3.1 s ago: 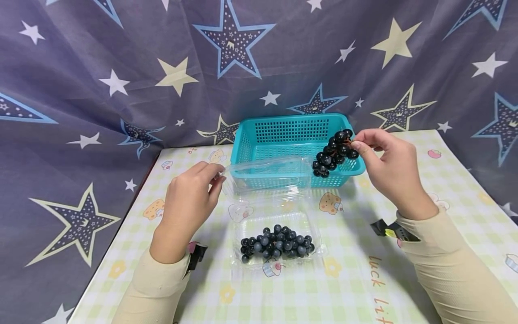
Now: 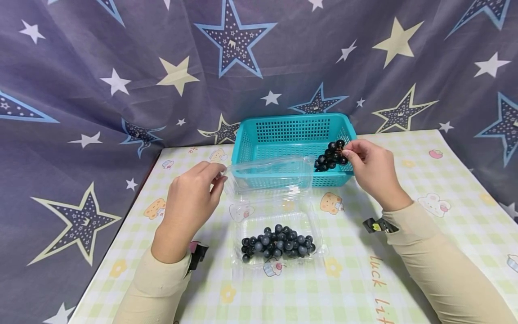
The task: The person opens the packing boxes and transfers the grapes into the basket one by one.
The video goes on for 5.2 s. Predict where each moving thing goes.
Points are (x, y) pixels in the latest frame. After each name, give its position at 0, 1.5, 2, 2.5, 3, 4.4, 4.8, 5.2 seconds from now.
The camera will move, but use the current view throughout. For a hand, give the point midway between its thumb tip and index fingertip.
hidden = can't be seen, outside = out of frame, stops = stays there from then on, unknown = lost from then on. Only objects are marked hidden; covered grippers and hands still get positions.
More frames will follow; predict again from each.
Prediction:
small bunch of glossy black grapes: (333, 156) (331, 163) (334, 165) (337, 166) stops
right hand: (337, 151) (329, 158) (331, 160) (332, 162) (332, 159) (321, 171) (317, 176) (310, 190)

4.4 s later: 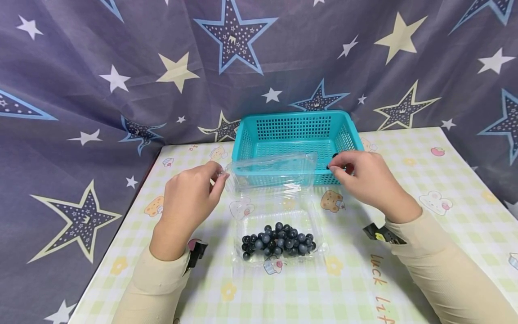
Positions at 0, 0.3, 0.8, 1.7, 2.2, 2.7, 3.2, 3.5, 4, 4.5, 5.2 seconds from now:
large bunch of blue-black grapes: (278, 241) (278, 241) (278, 241) (278, 241) (278, 241) (278, 241) (278, 241) (276, 238) (277, 236) (274, 232) (274, 231)
right hand: (322, 168) (318, 174) (311, 188) (305, 214) (303, 230) (306, 245) (303, 241) (300, 237) (303, 227) (298, 238) (301, 235)

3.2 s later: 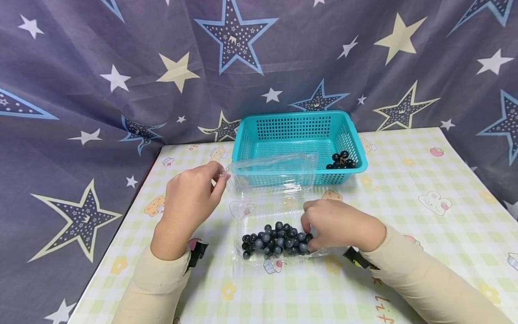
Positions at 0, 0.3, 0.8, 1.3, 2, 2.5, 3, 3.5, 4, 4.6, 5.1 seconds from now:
large bunch of blue-black grapes: (278, 240) (276, 238) (277, 236) (274, 231) (274, 230) (273, 229) (274, 229) (278, 230) (281, 229) (287, 223) (290, 217)
right hand: (303, 240) (300, 237) (302, 227) (298, 237) (301, 235) (303, 226) (299, 218) (300, 213) (298, 210) (301, 205) (300, 200)

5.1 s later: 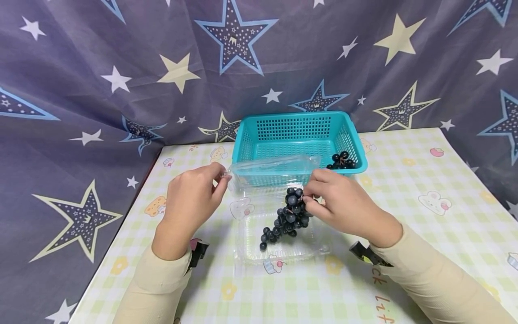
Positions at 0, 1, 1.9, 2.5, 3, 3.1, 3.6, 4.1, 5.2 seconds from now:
large bunch of blue-black grapes: (290, 217) (300, 200) (311, 190) (318, 184) (327, 177) (329, 175) (339, 164) (344, 156) (338, 143)
right hand: (300, 200) (307, 185) (319, 174) (326, 169) (338, 160) (341, 157) (354, 145) (361, 140) (349, 142)

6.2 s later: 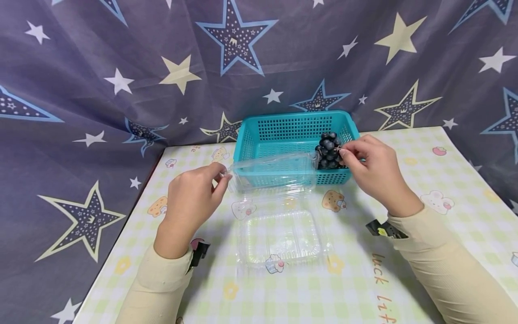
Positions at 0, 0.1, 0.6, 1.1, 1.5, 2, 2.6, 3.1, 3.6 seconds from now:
large bunch of blue-black grapes: (329, 151) (329, 152) (326, 157) (325, 160) stops
left hand: (222, 175) (222, 175) (221, 175) (222, 175) (222, 175) (223, 175) (219, 169) (219, 166) (217, 166)
right hand: (333, 152) (333, 152) (332, 154) (333, 157) (334, 160) stops

